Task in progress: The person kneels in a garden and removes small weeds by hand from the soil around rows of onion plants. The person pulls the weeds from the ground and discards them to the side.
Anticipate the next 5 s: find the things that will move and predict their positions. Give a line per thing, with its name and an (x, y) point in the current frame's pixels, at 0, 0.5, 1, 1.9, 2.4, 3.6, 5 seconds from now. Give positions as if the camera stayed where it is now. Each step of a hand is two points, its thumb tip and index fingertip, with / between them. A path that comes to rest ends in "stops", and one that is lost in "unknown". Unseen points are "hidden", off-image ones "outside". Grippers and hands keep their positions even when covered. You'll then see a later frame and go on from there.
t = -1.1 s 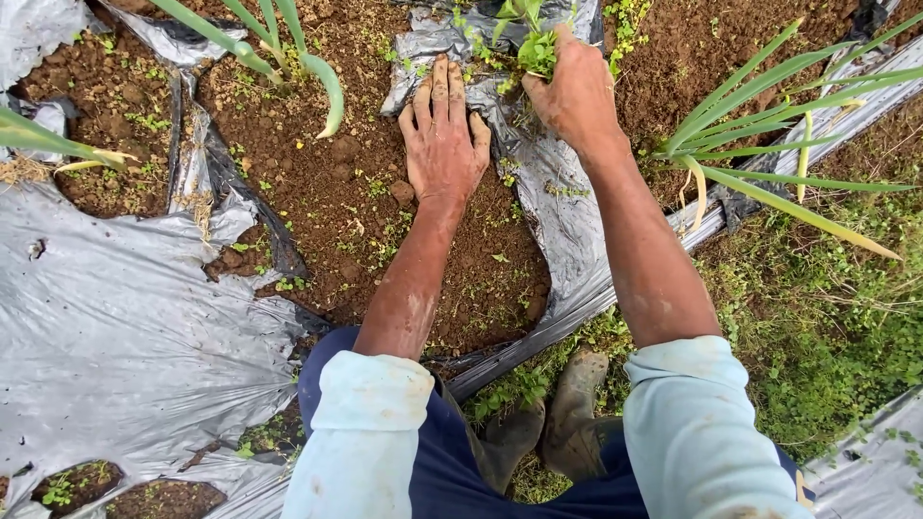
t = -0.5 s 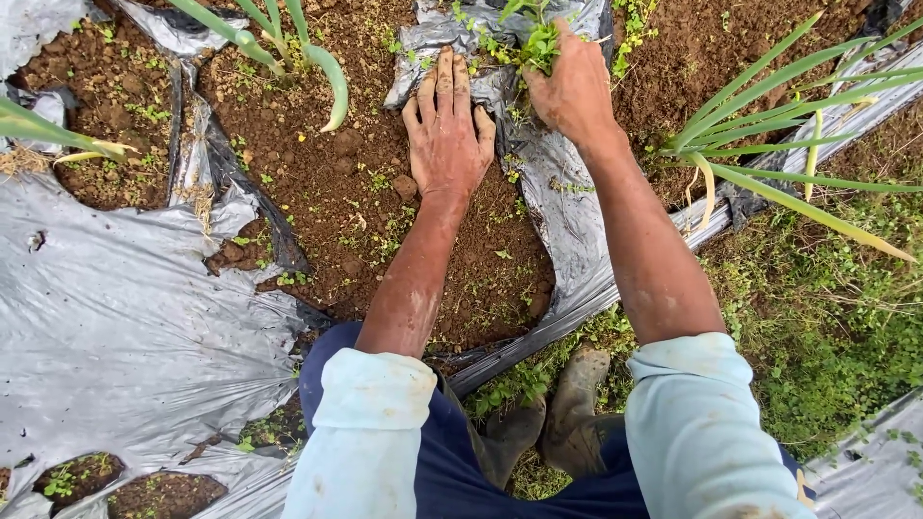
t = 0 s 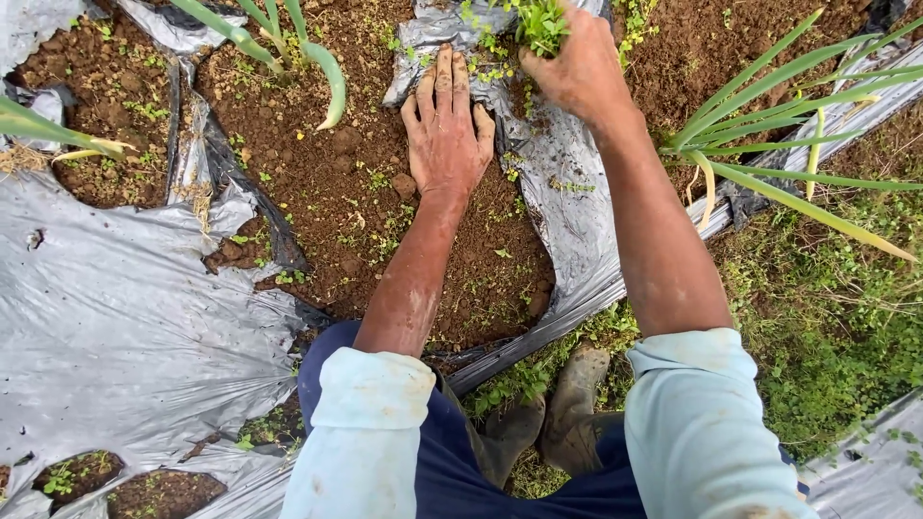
bunch of green leafy weeds: (541, 26) (504, 29) (558, 20) (530, 35) (520, 46) (534, 32) hidden
right hand: (524, 54)/(544, 6) (493, 49)/(489, 21) (527, 14)/(573, 6) (538, 68)/(544, 36) (537, 81)/(543, 55) (541, 54)/(533, 13) outside

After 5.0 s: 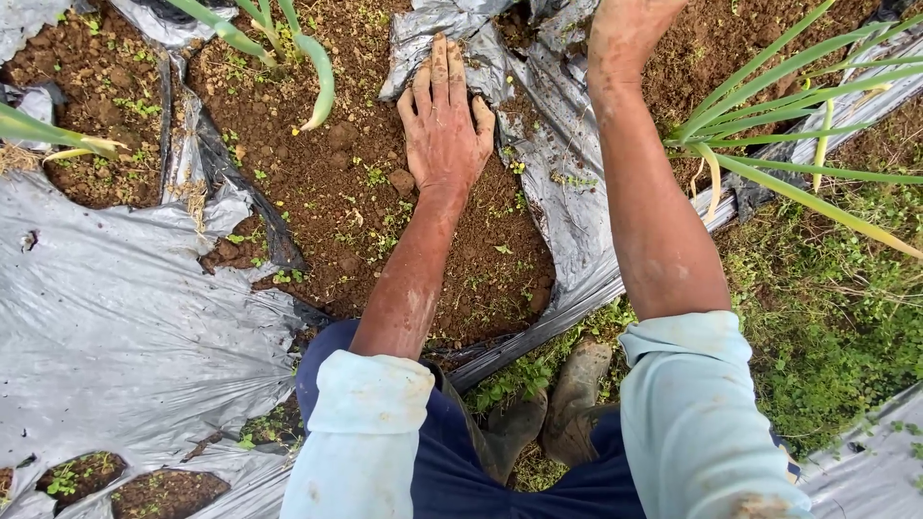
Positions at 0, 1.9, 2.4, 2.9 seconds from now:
left hand: (476, 101)/(447, 47) outside outside outside

